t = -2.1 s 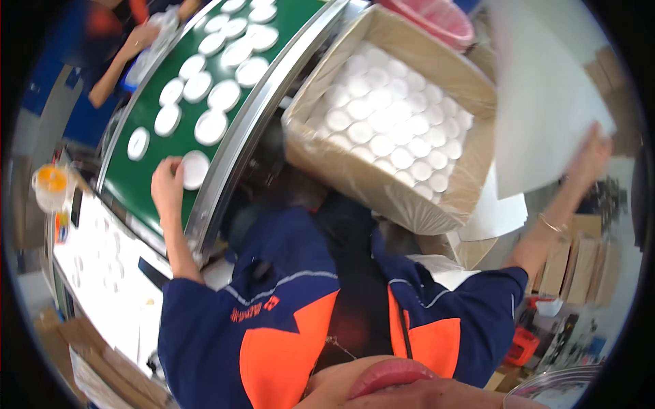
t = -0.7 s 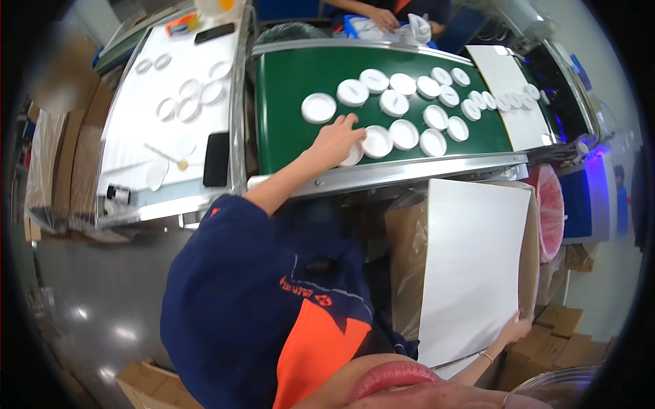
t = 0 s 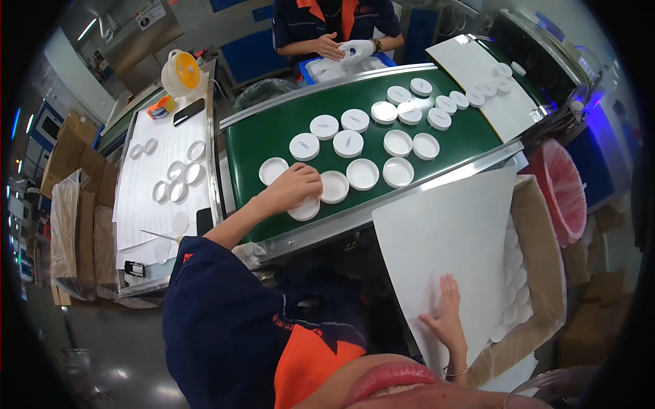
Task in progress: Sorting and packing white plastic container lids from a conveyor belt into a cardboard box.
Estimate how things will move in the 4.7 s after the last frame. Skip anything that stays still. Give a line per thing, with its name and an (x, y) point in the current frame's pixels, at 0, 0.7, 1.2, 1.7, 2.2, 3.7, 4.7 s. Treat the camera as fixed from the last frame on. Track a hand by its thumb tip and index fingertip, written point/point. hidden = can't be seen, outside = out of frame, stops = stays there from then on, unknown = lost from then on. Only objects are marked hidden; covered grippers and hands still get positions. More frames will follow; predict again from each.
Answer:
large white liner sheet: (450, 261) (471, 258) (488, 271) (482, 273) stops
bunch of three white lids: (333, 189) (321, 189) (325, 184) (322, 185) (334, 167) (257, 172) (272, 147)
bunch of three white lids: hidden hidden hidden (396, 160) (396, 160) (318, 185) (335, 181)
left hand: (312, 196)/(317, 193) (303, 195)/(307, 190) (306, 193)/(334, 186) (315, 193)/(329, 185) (325, 172)/(326, 163) (246, 172)/(260, 164) (258, 155)/(271, 138)
right hand: (418, 315)/(442, 278) (453, 310)/(447, 290) (458, 258)/(473, 244) (479, 211)/(495, 204) (466, 289)/(478, 274) (312, 188)/(308, 178) (344, 187)/(340, 173)

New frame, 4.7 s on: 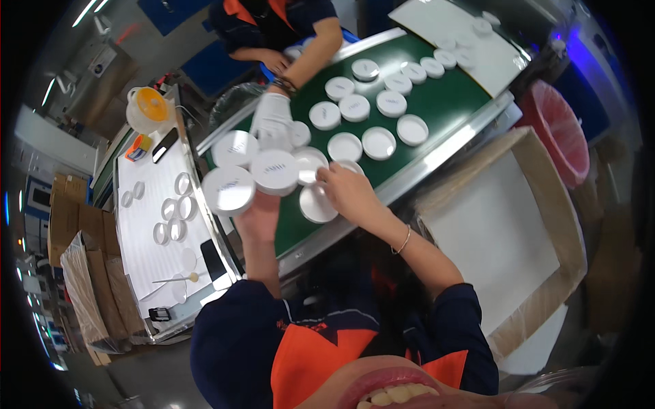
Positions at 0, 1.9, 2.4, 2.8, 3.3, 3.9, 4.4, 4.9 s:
bunch of three white lids: (248, 172) (457, 223) (462, 226) (466, 226) (458, 210) (438, 226) (444, 232) (444, 232)
bunch of three white lids: (323, 181) (535, 289) (532, 287) (530, 286) (529, 286) (529, 308) (499, 248) (467, 257)
left hand: (235, 186)/(244, 162) (428, 208)/(467, 204) (443, 221)/(476, 215) (453, 225)/(478, 213) (460, 208)/(475, 200) (435, 225)/(443, 218) (445, 238)/(457, 218) (231, 205)/(230, 187)
right hand: (332, 189)/(325, 177) (534, 308)/(540, 280) (532, 304)/(536, 279) unknown

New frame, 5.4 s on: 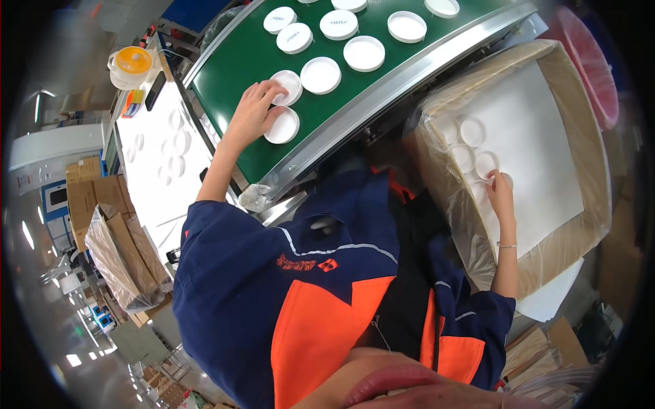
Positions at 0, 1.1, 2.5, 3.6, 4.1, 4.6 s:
bunch of three white lids: (294, 96) (291, 93) (473, 126) (491, 110) (498, 116) (498, 116)
bunch of three white lids: hidden hidden hidden (309, 69) (311, 75) (325, 78)
left hand: (278, 110)/(287, 93) (291, 94)/(292, 87) (429, 110)/(478, 101) (481, 123)/(492, 112) (307, 85)/(279, 65) (310, 86)/(322, 57)
right hand: (491, 186)/(491, 176) (490, 185)/(491, 176) (491, 183)/(490, 175) (481, 175)/(482, 167) stops

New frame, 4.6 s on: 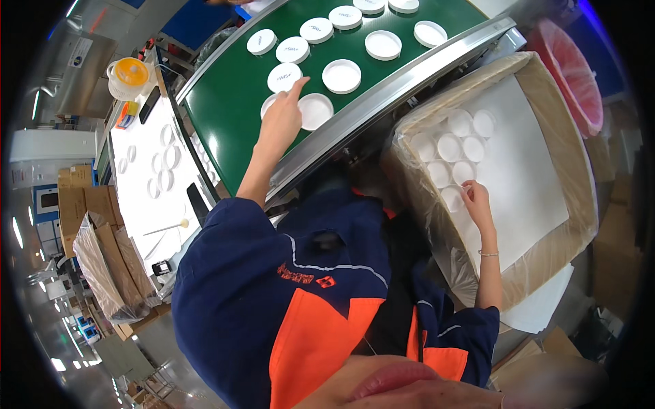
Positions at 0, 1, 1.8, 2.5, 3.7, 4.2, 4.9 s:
bunch of three white lids: (309, 100) (299, 102) (397, 117) (427, 136) (475, 230) stops
left hand: (294, 107)/(306, 80) (301, 107)/(298, 98) (362, 121)/(400, 112) (395, 144)/(428, 127) (465, 219)/(474, 200) (218, 121)/(213, 120) (249, 164)/(253, 157)
right hand: (464, 193)/(465, 186) (465, 195)/(467, 187) (466, 193)/(467, 187) (470, 194)/(472, 184) (529, 203)/(535, 194) (504, 206)/(506, 198) (500, 209)/(503, 200)

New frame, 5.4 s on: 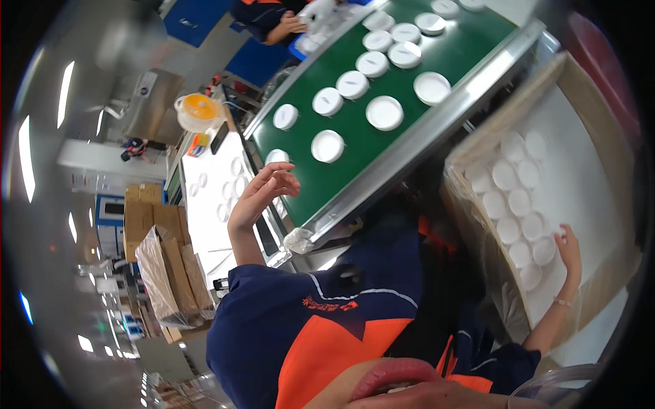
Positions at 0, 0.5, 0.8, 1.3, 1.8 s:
white plastic lid: (277, 161) (275, 168) (275, 166) (285, 167) (305, 160)
left hand: (271, 180)/(291, 169) (283, 166)/(275, 152) (287, 162)/(274, 152) (291, 156)/(284, 145) (310, 154)/(313, 131)

